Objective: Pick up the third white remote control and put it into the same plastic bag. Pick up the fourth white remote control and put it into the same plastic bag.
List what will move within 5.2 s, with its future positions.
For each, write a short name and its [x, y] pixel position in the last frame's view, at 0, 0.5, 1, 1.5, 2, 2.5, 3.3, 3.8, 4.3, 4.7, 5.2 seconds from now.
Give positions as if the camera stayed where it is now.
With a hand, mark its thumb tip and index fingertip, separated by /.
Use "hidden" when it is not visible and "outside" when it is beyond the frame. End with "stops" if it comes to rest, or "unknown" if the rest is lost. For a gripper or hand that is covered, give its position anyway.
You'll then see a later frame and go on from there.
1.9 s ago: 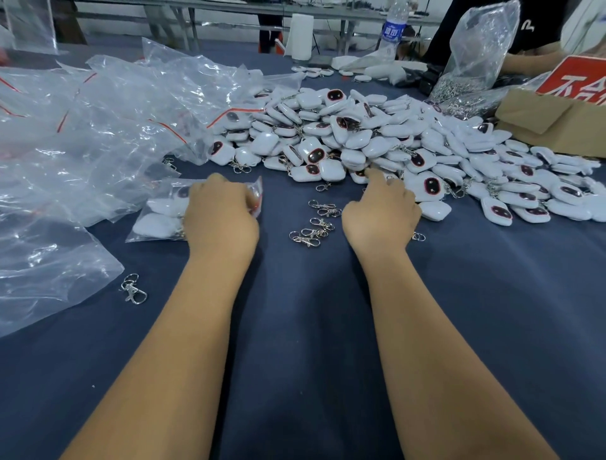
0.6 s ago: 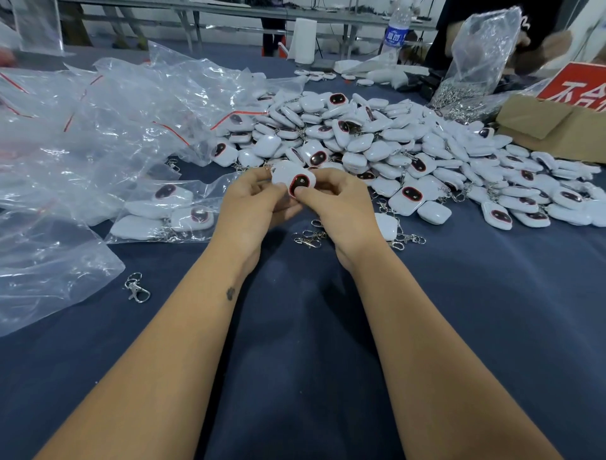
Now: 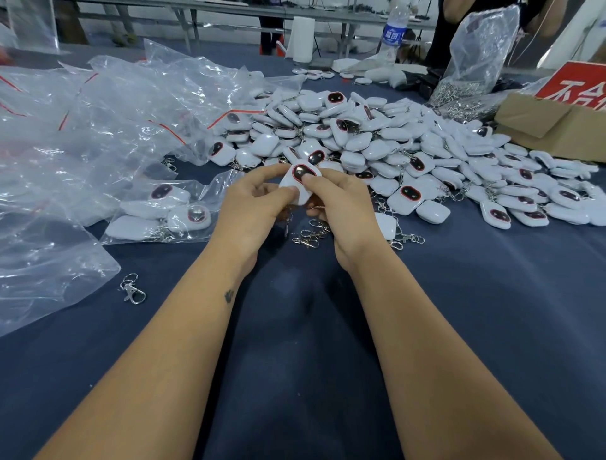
clear zip bag with remotes: [170, 210] [170, 210] [170, 210] [170, 210] [170, 210] [172, 211] [187, 209] [214, 208] [228, 209] [229, 213] [197, 218]
white keychain remote: [300, 180] [297, 192] [294, 192] [296, 190] [298, 189] [315, 172] [316, 171] [301, 172] [281, 197] hidden hidden
left hand: [292, 191]/[294, 167] [289, 190]/[294, 182] [288, 188]/[292, 181] [290, 186]/[292, 180] [288, 183]/[295, 178] [250, 184]/[256, 171] [248, 182]/[255, 174] [255, 173]/[270, 168] [238, 142]/[257, 136] [329, 207]/[326, 176] [293, 185]/[277, 196]
right hand: [302, 179]/[293, 180] [298, 189]/[286, 193] [296, 190]/[283, 187] [299, 187]/[291, 184] [297, 186]/[289, 183] [311, 182]/[312, 173] [307, 182]/[313, 169] [288, 182]/[297, 173] [265, 203]/[279, 176] [343, 186]/[327, 176] [339, 189]/[327, 190]

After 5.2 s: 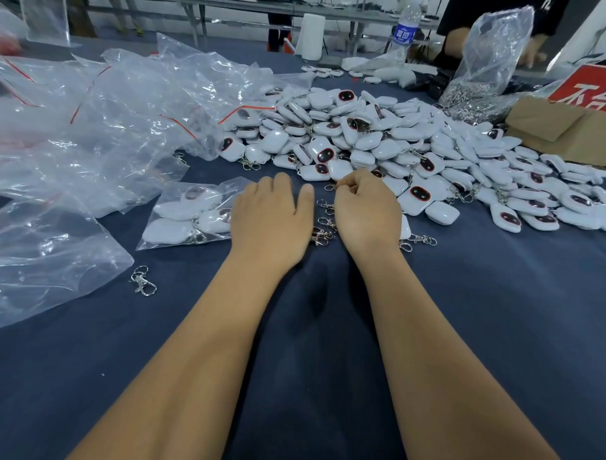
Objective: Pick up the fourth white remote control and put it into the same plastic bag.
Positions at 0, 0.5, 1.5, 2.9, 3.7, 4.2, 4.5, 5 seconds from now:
clear zip bag with remotes: [208, 212] [175, 222] [175, 222] [175, 222] [175, 222] [175, 222] [172, 221] [230, 206]
white keychain remote: [416, 198] [379, 188] [298, 166] [306, 184] [310, 180] [328, 174] [333, 176] [309, 167]
left hand: [303, 183]/[287, 193] [302, 191]/[312, 185] [292, 178]/[311, 183] [300, 178]/[311, 175] [302, 179]/[310, 174] [291, 175]/[300, 159] [249, 207]/[232, 192] [274, 163]/[278, 156]
right hand: [349, 187]/[337, 188] [371, 205]/[381, 192] [307, 180]/[305, 170] [307, 186]/[304, 181] [304, 196]/[296, 185] [320, 189]/[317, 178] [321, 186]/[325, 176] [292, 174]/[306, 166]

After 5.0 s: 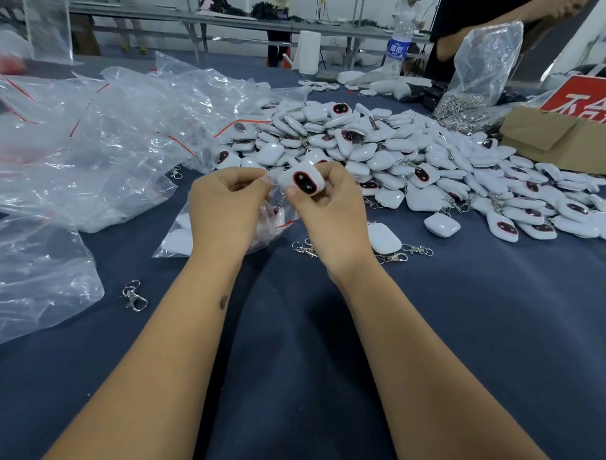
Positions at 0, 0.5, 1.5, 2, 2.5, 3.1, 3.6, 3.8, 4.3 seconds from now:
clear zip bag with remotes: [223, 220] [223, 218] [160, 205] [184, 211] stops
white keychain remote: [302, 180] [289, 187] hidden hidden hidden hidden hidden hidden hidden
white keychain remote: hidden hidden hidden hidden [352, 174] [315, 193] stops
left hand: [268, 176]/[271, 169] [264, 167]/[270, 160] [237, 172]/[242, 164] [288, 191]/[304, 178] [297, 183]/[311, 176] [306, 168]/[312, 170] [316, 183]/[337, 180] [318, 186]/[338, 186] [318, 186]/[334, 182]
right hand: [286, 187]/[299, 178] [269, 205]/[275, 196] [281, 190]/[256, 187] [373, 211]/[381, 197] [373, 158]/[363, 178] [315, 186]/[313, 186] [321, 187]/[316, 185] stops

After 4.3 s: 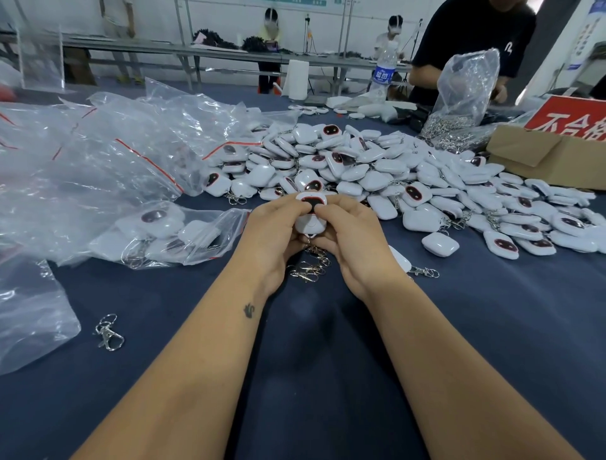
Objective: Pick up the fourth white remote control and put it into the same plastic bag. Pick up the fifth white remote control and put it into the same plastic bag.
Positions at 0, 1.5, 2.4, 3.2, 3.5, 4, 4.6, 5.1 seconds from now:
clear zip bag with remotes: [168, 236] [156, 234] [198, 232] [218, 231] [214, 235] [156, 245] stops
white keychain remote: [311, 212] [313, 205] [288, 213] hidden hidden hidden hidden hidden
white keychain remote: [400, 259] [400, 259] [400, 259] [400, 259] [400, 259] [367, 239] [332, 218] [318, 208]
left hand: [310, 206]/[327, 202] [226, 232]/[226, 207] [255, 192]/[265, 175] [272, 214]/[275, 189] [294, 206]/[291, 192] [211, 226]/[226, 208] [310, 208]/[321, 196] [308, 215]/[312, 191]
right hand: [313, 208]/[306, 206] [300, 216]/[307, 199] [276, 222]/[283, 219] [282, 224]/[296, 201] [304, 225]/[285, 211] [359, 240]/[363, 228] [343, 207]/[347, 175] [316, 211]/[320, 179]

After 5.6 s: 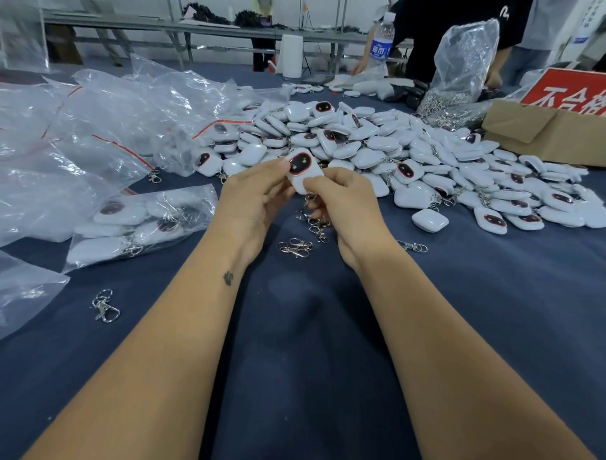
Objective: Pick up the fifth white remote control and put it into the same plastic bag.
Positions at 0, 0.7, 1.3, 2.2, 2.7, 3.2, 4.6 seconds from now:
clear zip bag with remotes: [145, 225] [145, 225] [145, 225] [145, 225] [145, 225] [183, 220] [209, 217]
white keychain remote: [304, 171] [298, 186] [300, 187] [298, 187] [314, 181] [304, 166] hidden
left hand: [287, 165]/[298, 160] [299, 183]/[309, 182] [296, 180]/[312, 172] [294, 184]/[305, 172] [226, 197]/[226, 168] [256, 182]/[270, 165] [277, 196]/[286, 186]
right hand: [305, 185]/[305, 184] [291, 198]/[290, 197] [301, 182]/[298, 189] [296, 182]/[293, 191] [309, 185]/[306, 182] [292, 168]/[298, 160] [293, 206]/[284, 193]

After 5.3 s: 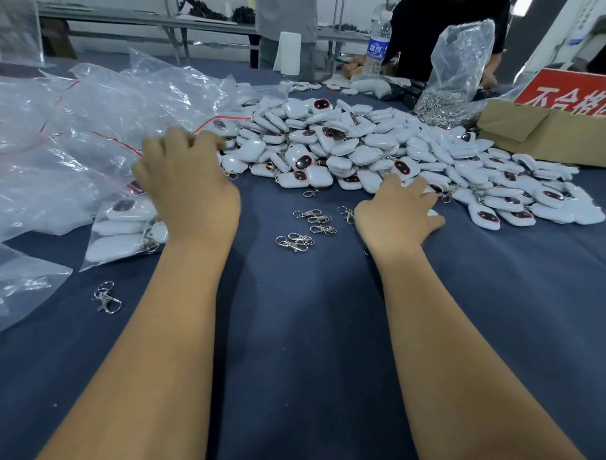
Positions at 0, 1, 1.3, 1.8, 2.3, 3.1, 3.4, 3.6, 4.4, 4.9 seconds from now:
white keychain remote: [429, 214] [303, 176] [304, 174] [305, 177] [303, 182] [302, 178] [300, 172] [300, 172] [317, 170] [296, 154]
left hand: [201, 173]/[212, 141] [301, 178]/[309, 175] [300, 175]/[305, 170] [299, 177]/[302, 166] [296, 177]/[302, 169] [298, 174]/[298, 167] [295, 170]/[295, 162] [295, 169]/[295, 161] [242, 174]/[225, 151] [219, 169]/[226, 179]
right hand: [377, 209]/[387, 193] [313, 180]/[305, 167] [311, 179]/[313, 165] [307, 178]/[300, 164] [306, 180]/[300, 160] [300, 184]/[300, 164] [297, 186]/[297, 175] [299, 188]/[298, 174] [312, 180]/[317, 171] [278, 163]/[294, 153]

